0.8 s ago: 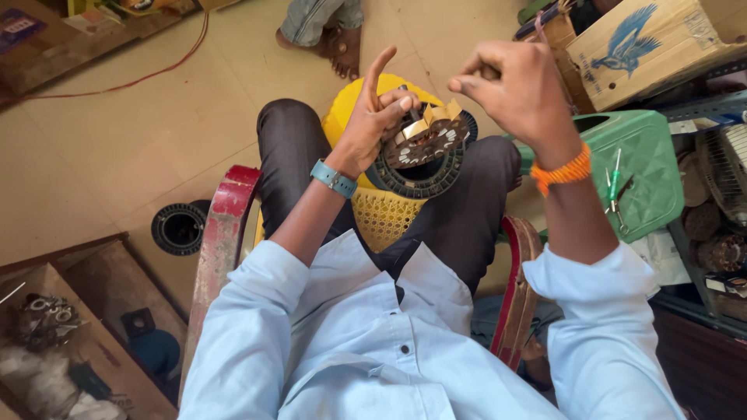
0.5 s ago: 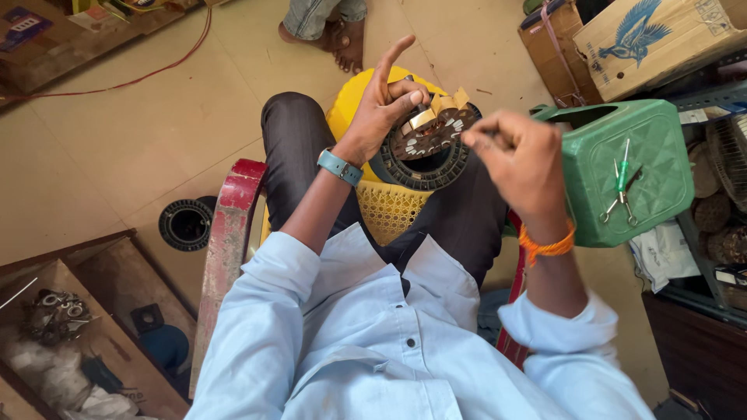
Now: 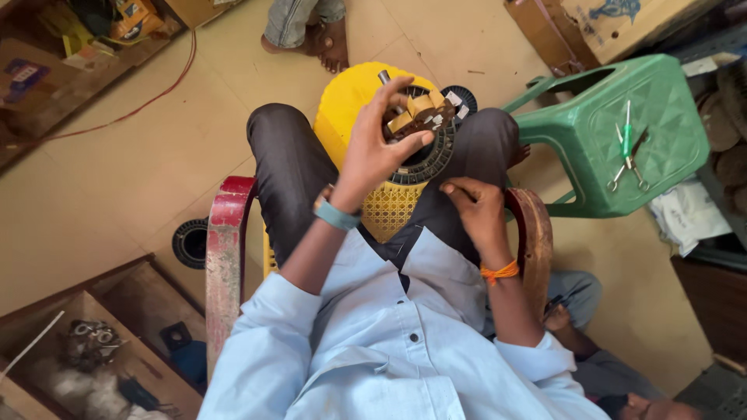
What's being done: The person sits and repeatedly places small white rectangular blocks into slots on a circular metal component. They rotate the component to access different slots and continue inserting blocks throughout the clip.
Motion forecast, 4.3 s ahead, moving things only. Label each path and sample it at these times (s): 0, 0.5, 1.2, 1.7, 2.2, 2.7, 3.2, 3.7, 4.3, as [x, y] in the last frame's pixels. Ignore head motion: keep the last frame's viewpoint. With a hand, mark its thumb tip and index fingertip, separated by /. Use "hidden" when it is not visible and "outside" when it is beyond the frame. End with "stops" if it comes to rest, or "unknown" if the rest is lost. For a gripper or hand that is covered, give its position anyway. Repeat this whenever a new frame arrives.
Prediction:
left hand: [423, 138]/[406, 86] [419, 124]/[400, 106] [393, 93]/[389, 75] [403, 98]/[403, 82] [401, 96]/[407, 80] [416, 122]/[397, 104] [424, 125]/[408, 109] [399, 98]/[398, 84] [402, 101]/[405, 101]
right hand: [448, 187]/[446, 184] [478, 56]/[480, 50] [403, 70]/[409, 64] [430, 94]/[443, 87] [437, 176]/[446, 182] [491, 129]/[489, 126] [414, 48]/[419, 40] [412, 60]/[416, 54] [418, 71]/[428, 64]

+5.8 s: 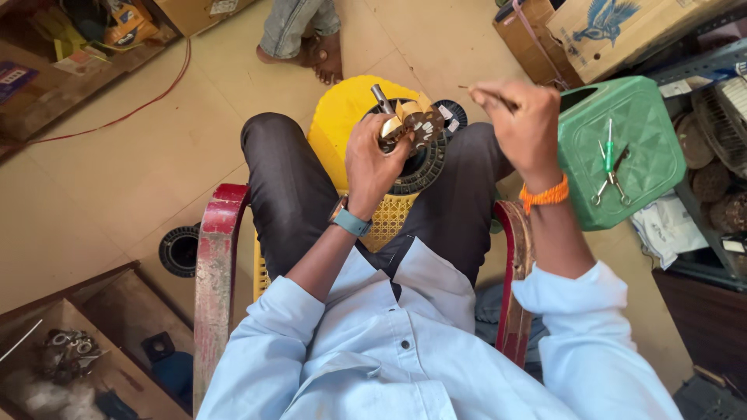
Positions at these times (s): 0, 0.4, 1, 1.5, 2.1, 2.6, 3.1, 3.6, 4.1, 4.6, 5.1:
left hand: [409, 136]/[394, 122] [413, 140]/[399, 123] [398, 112]/[390, 87] [394, 108]/[385, 84] [399, 112]/[401, 103] [415, 134]/[396, 114] [417, 135]/[397, 119] [387, 104]/[385, 100] [401, 111]/[393, 106] [399, 121]/[393, 95] [414, 134]/[396, 118]
right hand: [478, 95]/[475, 88] [403, 72]/[405, 64] [414, 69]/[421, 62] [389, 67]/[402, 56] [427, 168]/[433, 172] [463, 150]/[464, 145] [412, 74]/[418, 67] [403, 85]/[405, 77] [429, 118]/[441, 117] [424, 181]/[429, 189] [482, 128]/[483, 128]

